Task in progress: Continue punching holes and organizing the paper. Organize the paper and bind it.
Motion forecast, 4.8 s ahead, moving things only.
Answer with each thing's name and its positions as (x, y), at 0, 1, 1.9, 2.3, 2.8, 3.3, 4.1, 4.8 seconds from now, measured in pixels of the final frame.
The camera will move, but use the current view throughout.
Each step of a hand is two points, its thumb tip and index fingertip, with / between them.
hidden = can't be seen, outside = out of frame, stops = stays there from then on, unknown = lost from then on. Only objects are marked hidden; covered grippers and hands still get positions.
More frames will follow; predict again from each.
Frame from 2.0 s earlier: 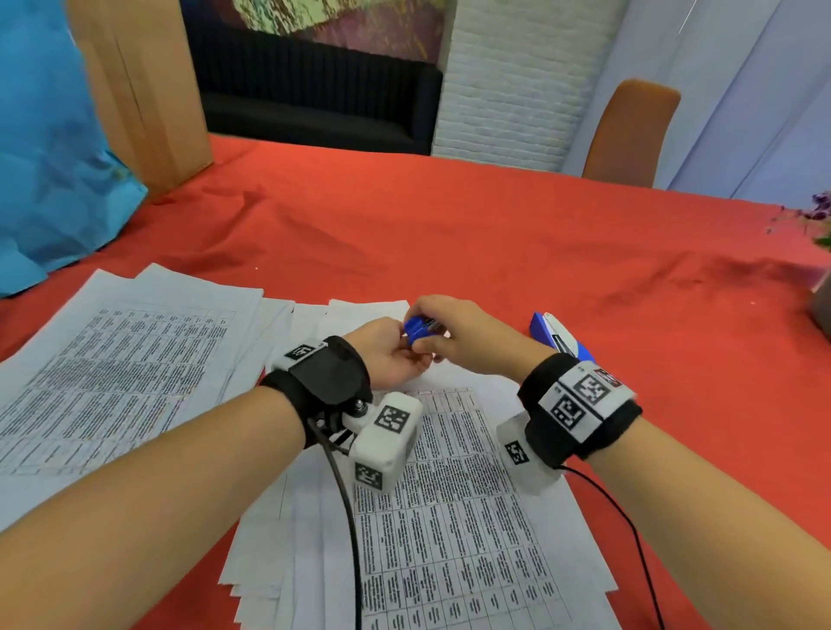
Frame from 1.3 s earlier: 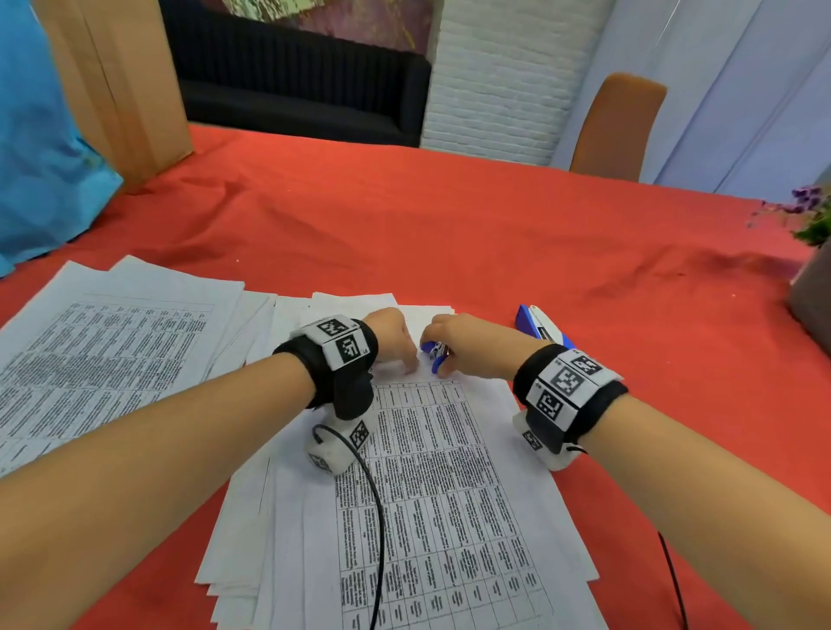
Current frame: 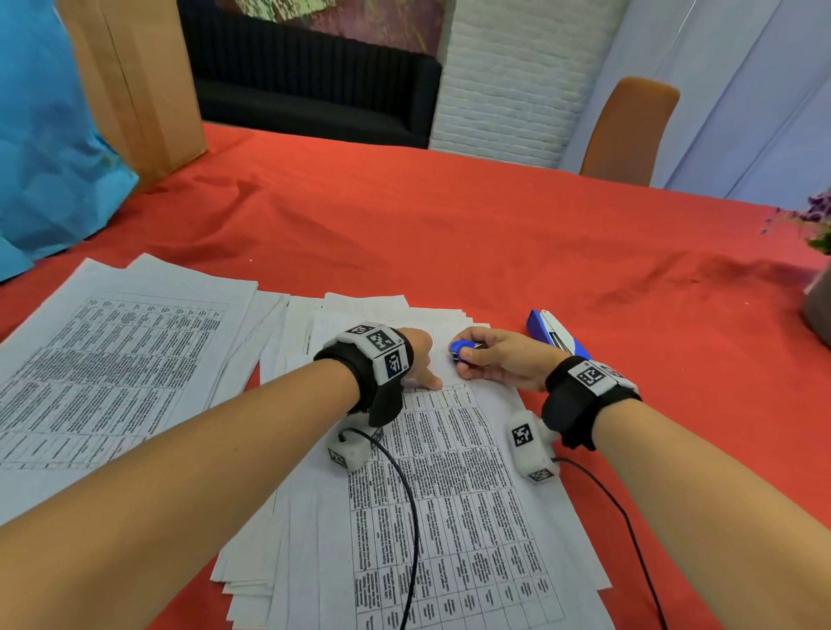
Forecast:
small blue staple remover: (464, 348) (457, 350) (266, 308) (294, 358) (446, 342) (486, 351) (502, 357) hidden
set of printed sheets: (444, 494) (444, 494) (444, 494) (444, 494) (444, 494) (444, 494) (410, 472) (403, 384)
left hand: (442, 382)/(415, 365) (432, 382)/(415, 356) (196, 325)/(192, 344) outside outside (413, 338)/(390, 324) (347, 402)/(367, 401) (332, 272)/(312, 260)
right hand: (461, 351)/(453, 346) (452, 362)/(449, 351) (274, 302)/(274, 303) (328, 334)/(321, 330) (466, 319)/(457, 318) (506, 342)/(477, 338) (491, 346)/(487, 352) (467, 326)/(461, 313)

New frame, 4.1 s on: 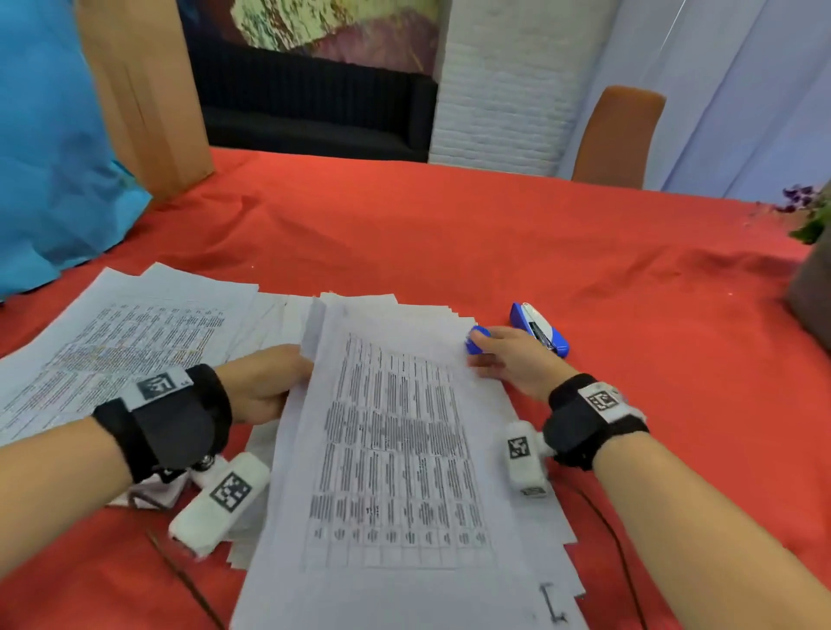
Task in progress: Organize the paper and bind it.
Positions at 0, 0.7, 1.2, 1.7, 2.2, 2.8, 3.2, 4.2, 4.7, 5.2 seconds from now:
small blue staple remover: (478, 340) hidden hidden (534, 370) stops
set of printed sheets: (396, 448) (388, 368) (420, 217) (420, 195) (427, 225) (406, 226) (431, 158) (418, 231) (415, 253) (434, 210)
left hand: (335, 383)/(355, 383) (319, 267)/(302, 257) (325, 91)/(327, 99) (328, 119)/(327, 127) (353, 136)/(349, 132) (318, 125)/(317, 133) (338, 88)/(344, 92) (333, 169)/(334, 159) (352, 138)/(376, 71) (341, 39)/outside
right hand: (470, 333)/(468, 339) (441, 310)/(438, 302) (504, 150)/(500, 132) (504, 158)/(500, 150) (515, 187)/(486, 188) (507, 148)/(503, 168) (494, 141)/(512, 138) (478, 165)/(493, 170) (505, 132)/(513, 67) (497, 169)/(489, 165)

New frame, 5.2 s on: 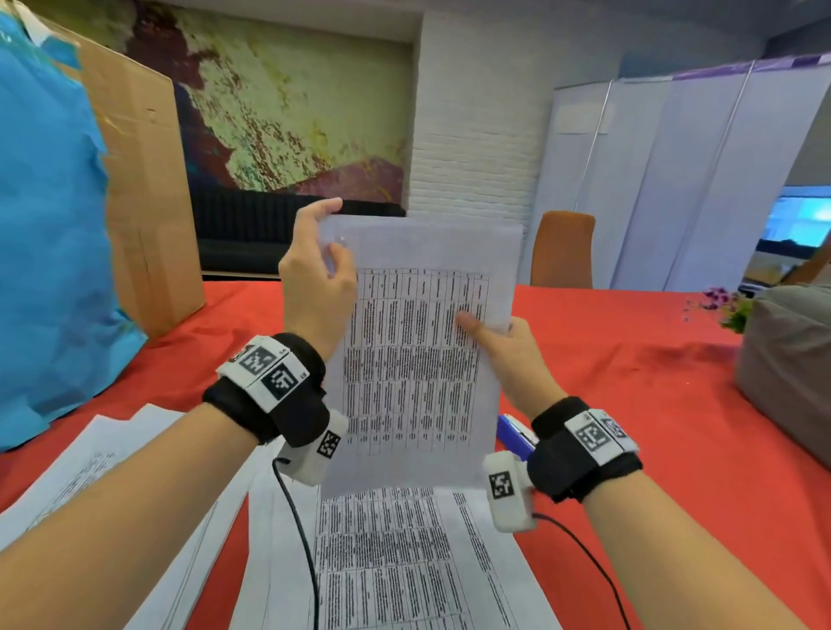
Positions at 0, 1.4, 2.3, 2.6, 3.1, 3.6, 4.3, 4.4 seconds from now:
blue and white stapler: (517, 436) (517, 436) (428, 355) (368, 360) (348, 358) (349, 371) (346, 374) (378, 362)
set of printed sheets: (413, 353) (402, 498) (381, 517) (370, 525) (366, 530) stops
left hand: (334, 242)/(335, 202) (330, 422)/(338, 427) (334, 445)/(349, 439) (335, 446)/(349, 437) (333, 445)/(347, 437) (334, 446)/(347, 436) (334, 449)/(347, 443) (334, 449)/(346, 450)
right hand: (461, 315)/(454, 311) (445, 445)/(440, 439) (423, 366)/(443, 361) (366, 360)/(391, 351) (352, 361)/(366, 357) (348, 367)/(359, 365) (342, 353)/(349, 377) (374, 337)/(376, 354)

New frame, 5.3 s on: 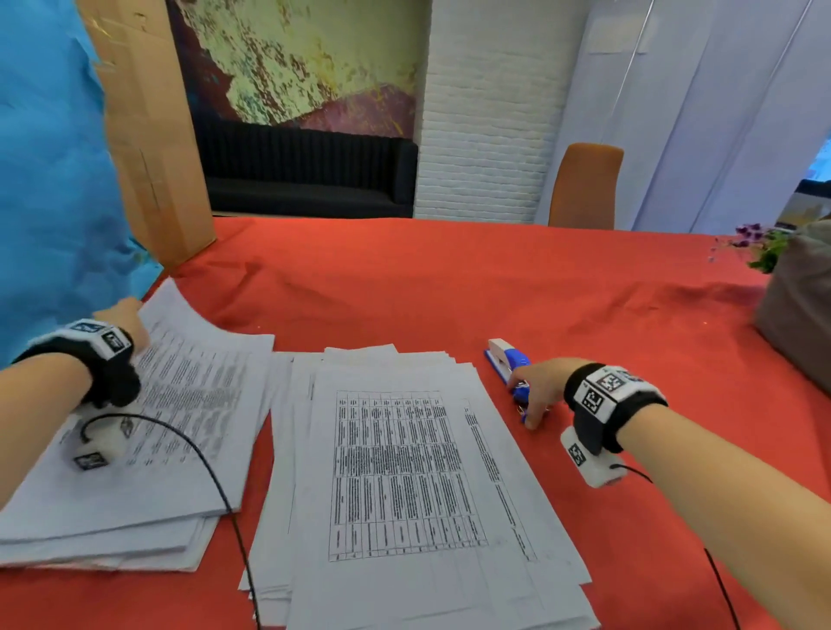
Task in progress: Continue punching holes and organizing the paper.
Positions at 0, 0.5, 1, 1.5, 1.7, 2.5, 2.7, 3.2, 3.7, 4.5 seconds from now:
small blue staple remover: (522, 396) (455, 370) (440, 354) (406, 393) (400, 397) (396, 407) (396, 405) (394, 411) (410, 393) (402, 397)
set of printed sheets: (409, 474) (409, 474) (410, 468) (426, 506) (429, 509) (431, 523) (430, 518) stops
left hand: (143, 332)/(132, 319) (366, 386)/(340, 357) (363, 356)/(364, 348) (359, 397)/(379, 397) (371, 413)/(382, 408) (379, 418)/(374, 413) (382, 417)/(374, 409) (394, 419)/(376, 407) (390, 418)/(370, 399) (389, 418)/(371, 401)
right hand: (530, 424)/(514, 390) (439, 358)/(445, 369) (420, 360)/(435, 369) (403, 411)/(399, 387) (403, 412)/(393, 394) (403, 406)/(398, 397) (401, 407)/(400, 397) (397, 400)/(393, 395) (402, 415)/(395, 390) (398, 411)/(394, 399)

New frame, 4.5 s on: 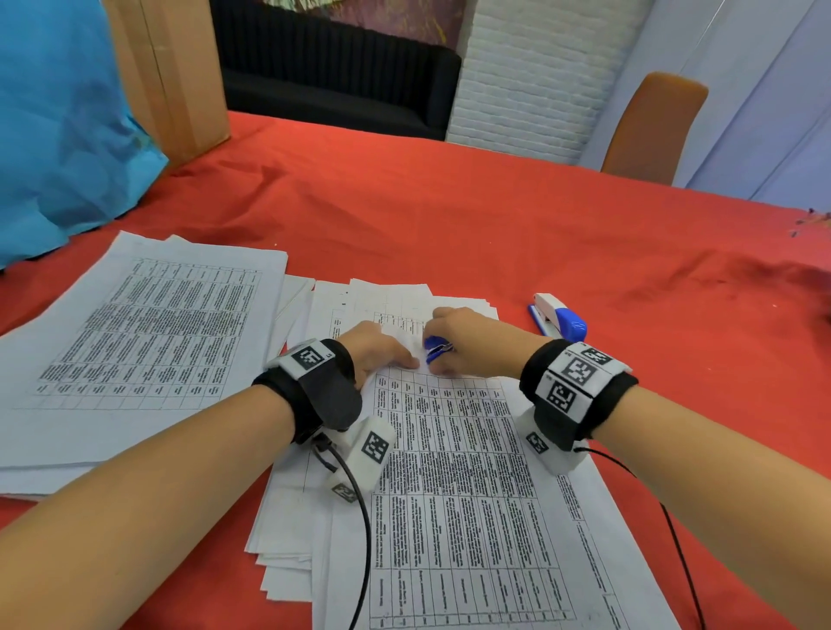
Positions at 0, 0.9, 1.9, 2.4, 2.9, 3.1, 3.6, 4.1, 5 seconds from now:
small blue staple remover: (438, 348) (478, 278) (481, 314) (448, 359) (472, 345) (491, 337) (473, 320) (480, 353) (497, 345)
left hand: (421, 371)/(398, 347) (426, 266)/(437, 293) (419, 321)/(438, 325) (445, 370)/(430, 361) (451, 365)/(424, 343) (448, 369)/(427, 357) (461, 332)/(476, 322) (461, 369)/(448, 365) (476, 378)/(445, 353)
right hand: (432, 364)/(428, 349) (465, 287)/(460, 278) (468, 335)/(467, 301) (454, 355)/(443, 337) (465, 358)/(461, 351) (483, 339)/(479, 340) (465, 337)/(465, 307) (490, 364)/(476, 349) (495, 356)/(490, 352)

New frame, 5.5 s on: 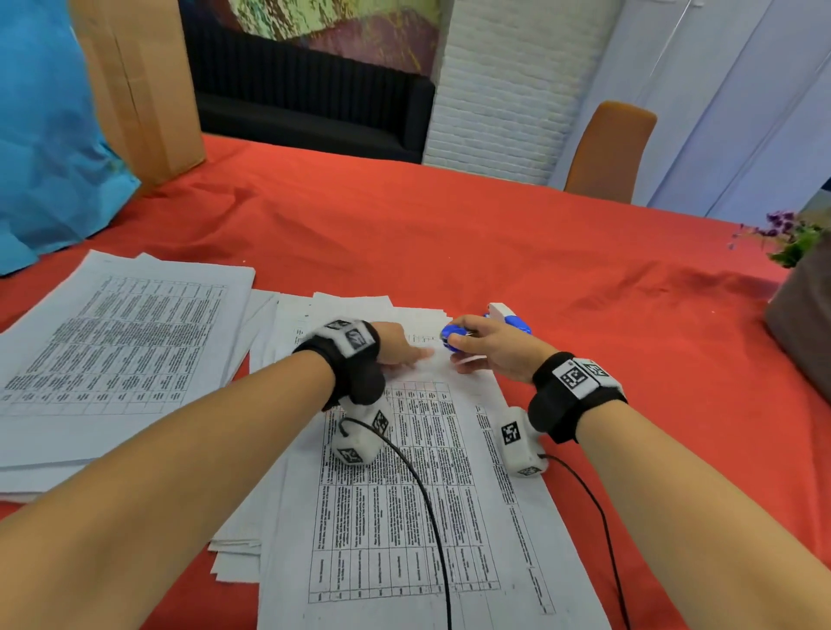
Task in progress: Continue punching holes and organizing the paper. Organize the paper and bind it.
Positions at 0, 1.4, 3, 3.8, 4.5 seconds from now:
small blue staple remover: (454, 336) (326, 323) hidden (475, 328) (473, 321)
set of printed sheets: (403, 483) (403, 483) (427, 485) (414, 459) (406, 468)
left hand: (436, 341)/(407, 367) outside (408, 518)/(456, 395) (421, 322)/(427, 310) (407, 386)/(407, 266)
right hand: (448, 337)/(444, 338) (332, 299)/(323, 308) unknown

